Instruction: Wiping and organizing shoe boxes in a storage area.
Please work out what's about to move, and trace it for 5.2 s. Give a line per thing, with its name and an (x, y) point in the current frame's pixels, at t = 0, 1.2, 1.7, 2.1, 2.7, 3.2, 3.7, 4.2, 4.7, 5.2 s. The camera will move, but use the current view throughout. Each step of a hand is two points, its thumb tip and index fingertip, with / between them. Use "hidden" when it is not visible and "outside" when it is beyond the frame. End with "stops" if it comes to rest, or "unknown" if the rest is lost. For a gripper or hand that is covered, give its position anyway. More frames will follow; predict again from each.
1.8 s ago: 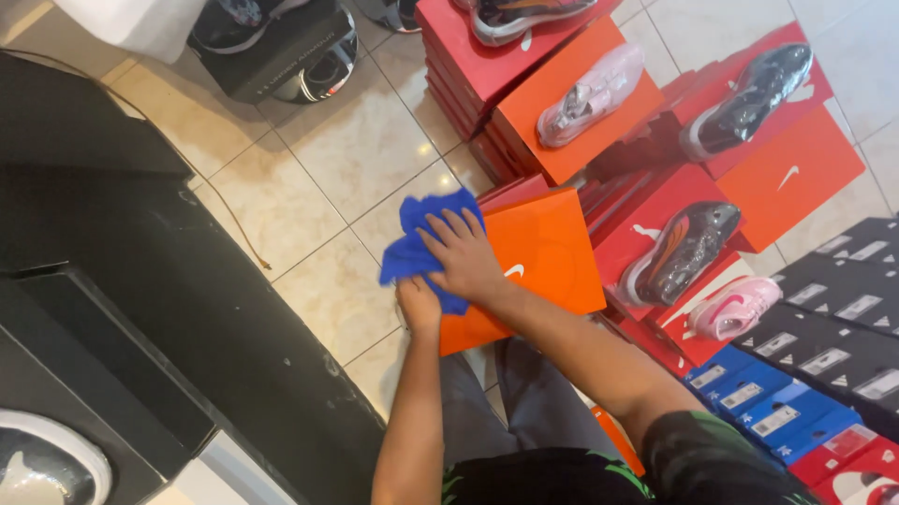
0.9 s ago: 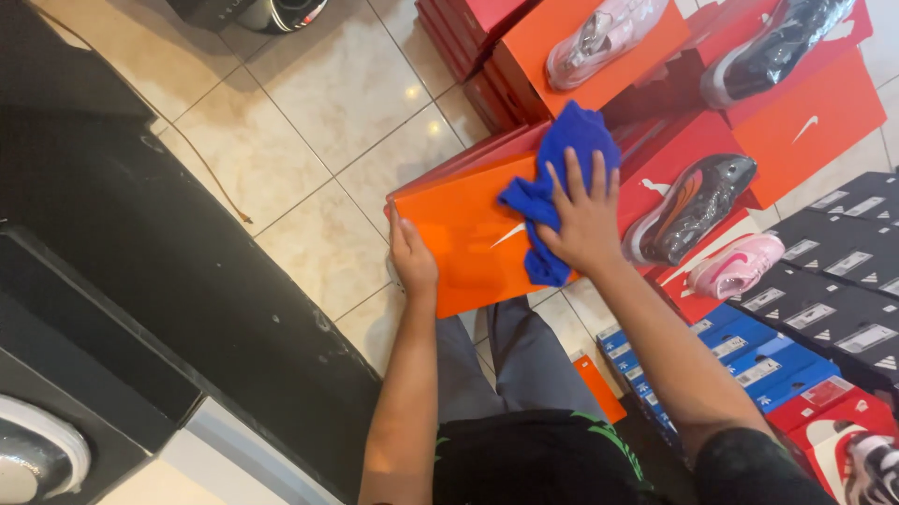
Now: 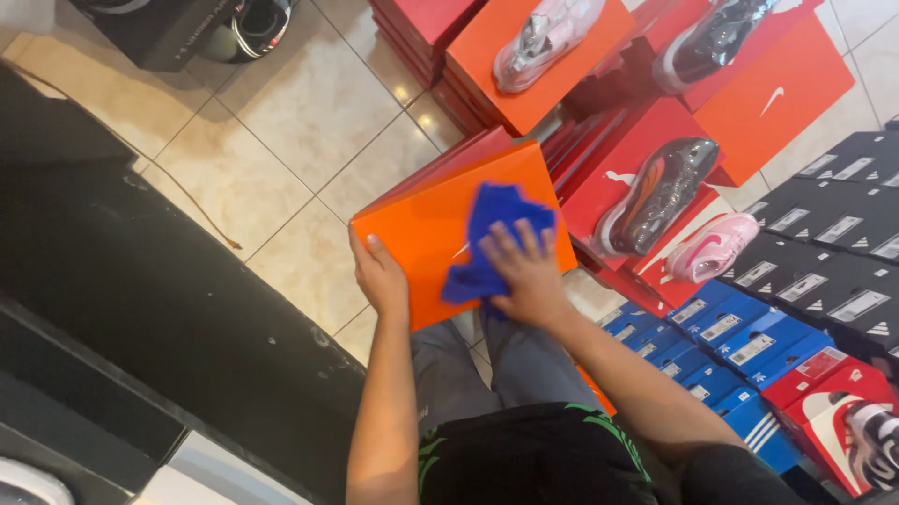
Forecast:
orange Nike shoe box: (462, 238) (463, 243) (461, 246) (462, 246) (472, 240) (492, 235) stops
blue cloth: (499, 236) (557, 261) (549, 229) (547, 204) (541, 230) (433, 254) (430, 250) (421, 235) (426, 258) (451, 299)
left hand: (371, 239)/(352, 225) (400, 229)/(362, 226) (399, 230)/(360, 226) (405, 229)/(362, 223) (393, 227)/(359, 219) (496, 281)/(474, 238) (423, 238)/(379, 215) (411, 225)/(375, 199) (405, 241)/(391, 221) (431, 283)/(412, 268)
right hand: (495, 296)/(486, 239) (544, 256)/(547, 235) (525, 212)/(529, 197) (520, 181)/(523, 166) (521, 275)/(530, 221) (495, 217)/(489, 178) (479, 242)/(496, 177) stops

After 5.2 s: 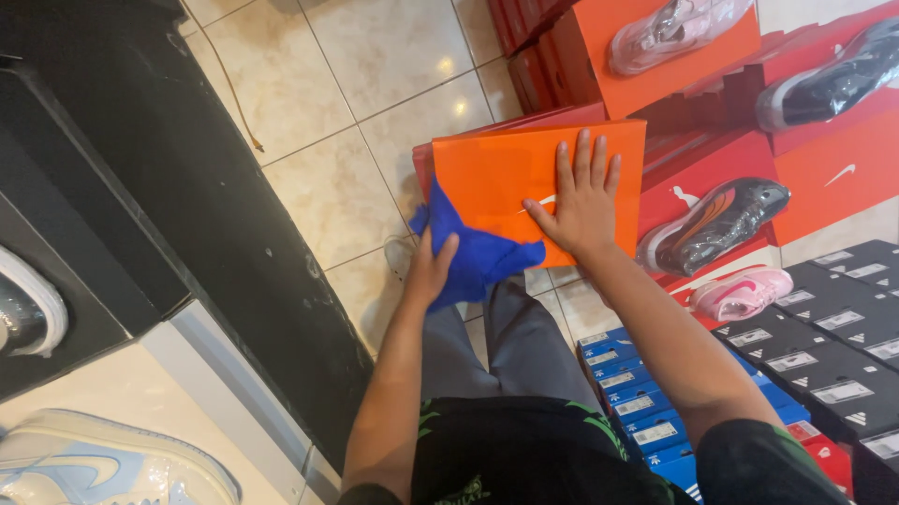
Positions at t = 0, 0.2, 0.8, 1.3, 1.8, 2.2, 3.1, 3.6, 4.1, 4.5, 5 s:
orange Nike shoe box: (539, 198) (536, 201) (552, 161) (569, 159) (539, 180) (537, 180) (541, 175) (541, 177) (545, 168) (543, 165) (532, 155)
blue cloth: (471, 252) (457, 180) (495, 289) (643, 240) (608, 206) (611, 190) (589, 243) (589, 245) (648, 143) (540, 307) (483, 272)
left hand: (459, 227)/(439, 211) (454, 154)/(432, 134) (493, 293)/(485, 268) (568, 173)/(553, 127) (494, 167)/(472, 144) (491, 164)/(467, 148) (493, 164)/(470, 147) (494, 164)/(471, 147) (499, 160)/(476, 142) (497, 156)/(477, 138) (490, 168)/(457, 143)
right hand: (521, 201)/(559, 141) (521, 202)/(559, 143) (542, 184)/(530, 134) (663, 253)/(678, 242) (604, 217)/(618, 201) (595, 199)/(617, 185) (570, 237)/(581, 227) (566, 240)/(577, 231) (629, 154)/(632, 146) (576, 292)/(562, 284) (538, 243)/(521, 233)

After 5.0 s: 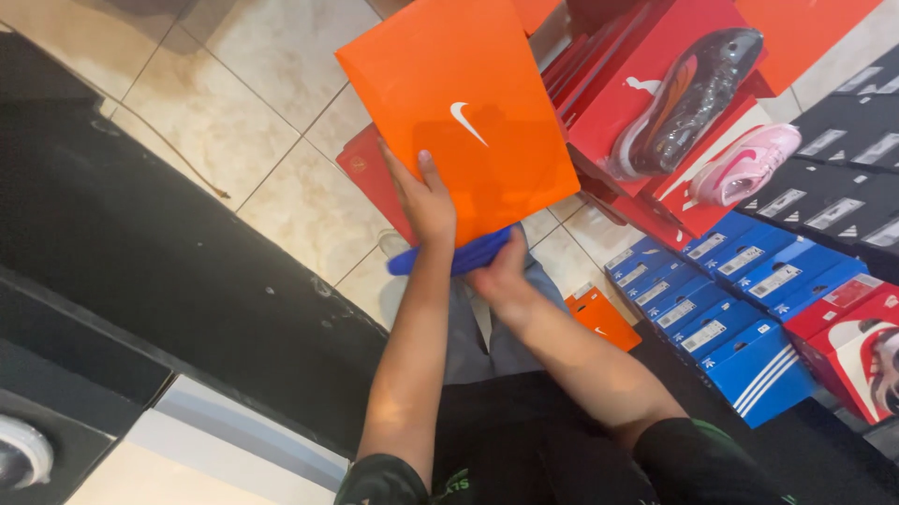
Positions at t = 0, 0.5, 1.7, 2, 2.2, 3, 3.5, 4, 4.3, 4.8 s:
orange Nike shoe box: (461, 116) (465, 123) (498, 129) (496, 128) (491, 132) (499, 128) (492, 132) (483, 152) (477, 166) (496, 156)
blue cloth: (461, 255) (584, 155) (391, 40) (431, 162) (404, 121) (456, 186) (334, 186) (382, 154) (377, 203) (529, 147)
left hand: (422, 150)/(378, 137) (423, 161)/(386, 143) (387, 75)/(374, 64) (442, 183)/(437, 180) (418, 146)/(412, 143) (465, 211)/(454, 202) (334, 208)/(345, 191) (407, 181)/(398, 177) (410, 216)/(401, 204) (559, 182)/(519, 143)
right hand: (507, 204)/(485, 200) (527, 209)/(541, 162) (493, 169)/(512, 92) (492, 170)/(509, 94) (491, 174)/(506, 98) (490, 172)/(512, 95) (509, 147)/(522, 96) (494, 175)/(499, 123) (498, 189)/(499, 141) (568, 167)/(540, 109)

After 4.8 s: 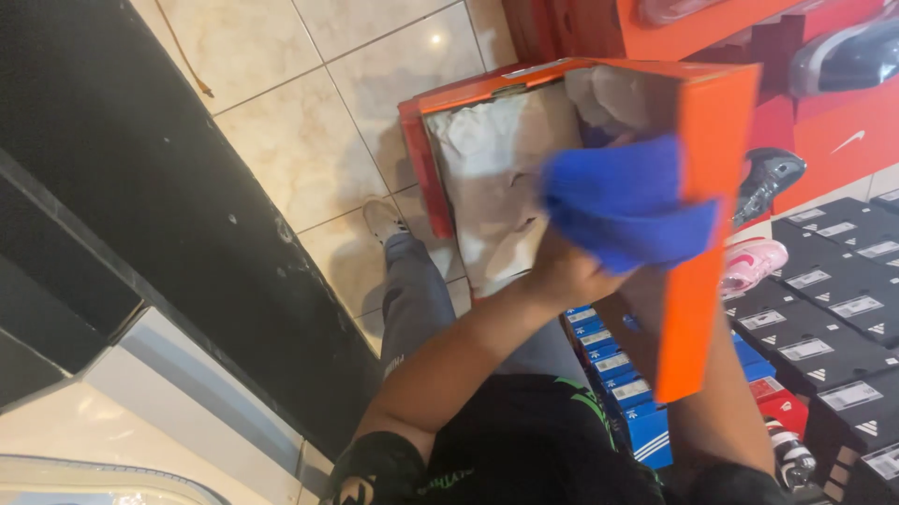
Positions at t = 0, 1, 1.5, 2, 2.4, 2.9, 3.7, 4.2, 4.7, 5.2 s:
orange Nike shoe box: (576, 189) (633, 216) (627, 243) (622, 245) (605, 226) (612, 243) (618, 240) (604, 230) stops
blue cloth: (625, 201) (688, 348) (721, 178) (722, 176) (727, 191) (653, 261) (631, 261) (649, 244) (680, 226) (674, 203)
left hand: (639, 247)/(617, 192) (675, 418)/(696, 423) (715, 183)/(735, 156) (713, 173)/(731, 156) (732, 207)/(751, 190) (649, 278)/(670, 265) (617, 283)/(641, 267) (637, 255)/(661, 242) (680, 259)/(692, 245) (673, 231)/(700, 212)
right hand: (641, 231)/(629, 161) (789, 291)/(835, 199) (717, 306)/(785, 225) (720, 302)/(779, 222) (705, 288)/(756, 216) (717, 294)/(769, 216) (717, 295)/(772, 220) (704, 286)/(762, 213) (695, 282)/(743, 213) (700, 280)/(744, 218)

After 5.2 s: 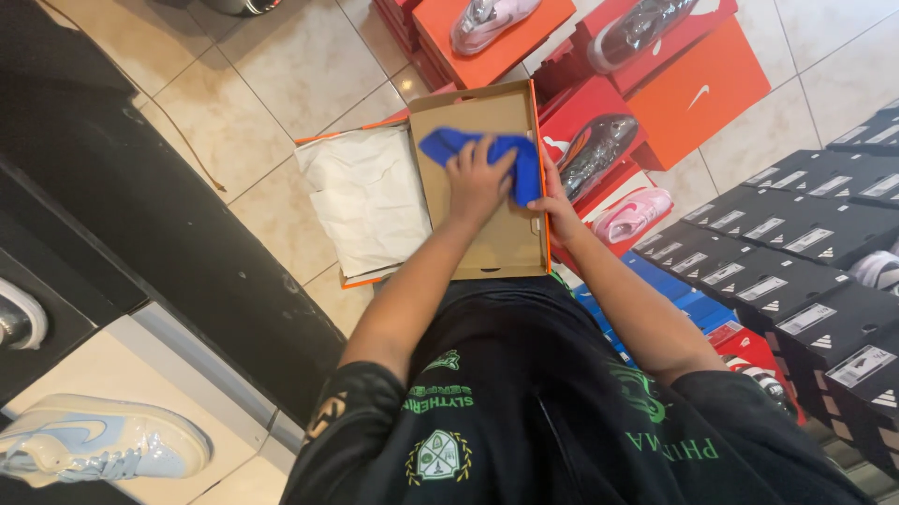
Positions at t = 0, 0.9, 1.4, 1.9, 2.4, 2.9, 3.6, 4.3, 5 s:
orange Nike shoe box: (428, 189) (437, 194) (429, 194) (438, 188) (375, 208) (385, 207) (398, 188) (540, 329) (644, 368)
blue cloth: (492, 157) (453, 132) (484, 250) (454, 135) (326, 306) (307, 294) (312, 228) (452, 365) (605, 369)
left hand: (507, 180)/(513, 157) (462, 149)/(454, 126) (480, 273)/(491, 253) (458, 150)/(449, 129) (330, 297)/(333, 298) (314, 280)/(316, 280) (309, 213)/(308, 195) (471, 357)/(462, 279) (642, 371)/(630, 321)
right hand: (530, 206)/(541, 147) (530, 219)/(541, 151) (528, 219)/(537, 156) (524, 223)/(540, 151) (404, 254)/(401, 182) (375, 264)/(346, 244) (444, 208)/(457, 202) (575, 357)/(573, 340) (640, 406)/(637, 393)

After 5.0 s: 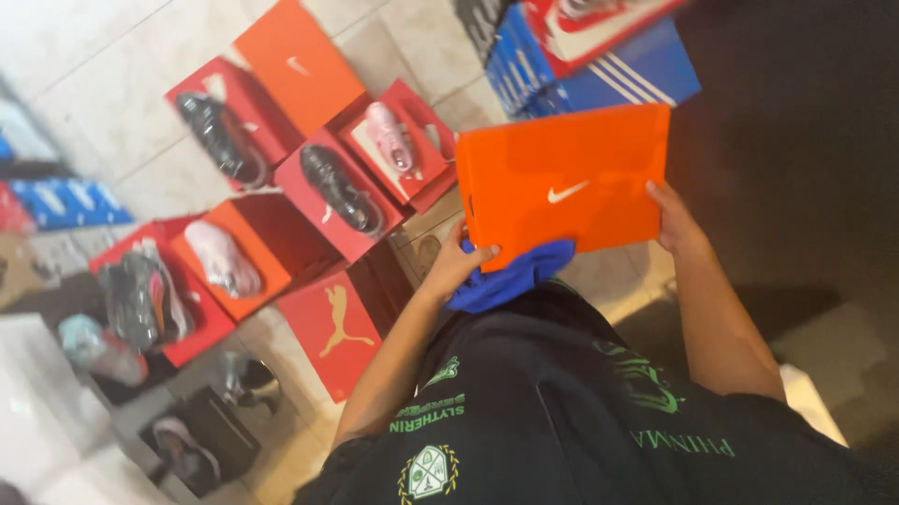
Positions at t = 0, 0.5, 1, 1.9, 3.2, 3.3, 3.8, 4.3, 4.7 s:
orange Nike shoe box: (562, 187) (621, 142) (665, 169) (617, 122) (562, 89) (558, 91) (552, 93) (561, 98) (561, 98)
blue cloth: (511, 278) (587, 218) (545, 241) (537, 187) (510, 136) (506, 139) (500, 151) (494, 171) (492, 232)
left hand: (508, 244)/(473, 214) (588, 198)/(558, 185) (554, 204)/(552, 221) (548, 155)/(522, 143) (507, 103)/(496, 97) (503, 108)/(490, 101) (491, 120)/(483, 116) (485, 145)/(468, 139) (485, 212)/(480, 219)
right hand: (646, 178)/(639, 164) (640, 198)/(633, 196) (671, 202)/(660, 189) (589, 172)/(594, 160) (554, 114)/(555, 102) (543, 121)/(551, 109) (534, 128)/(537, 118) (536, 145)/(549, 138) (514, 216)/(507, 217)

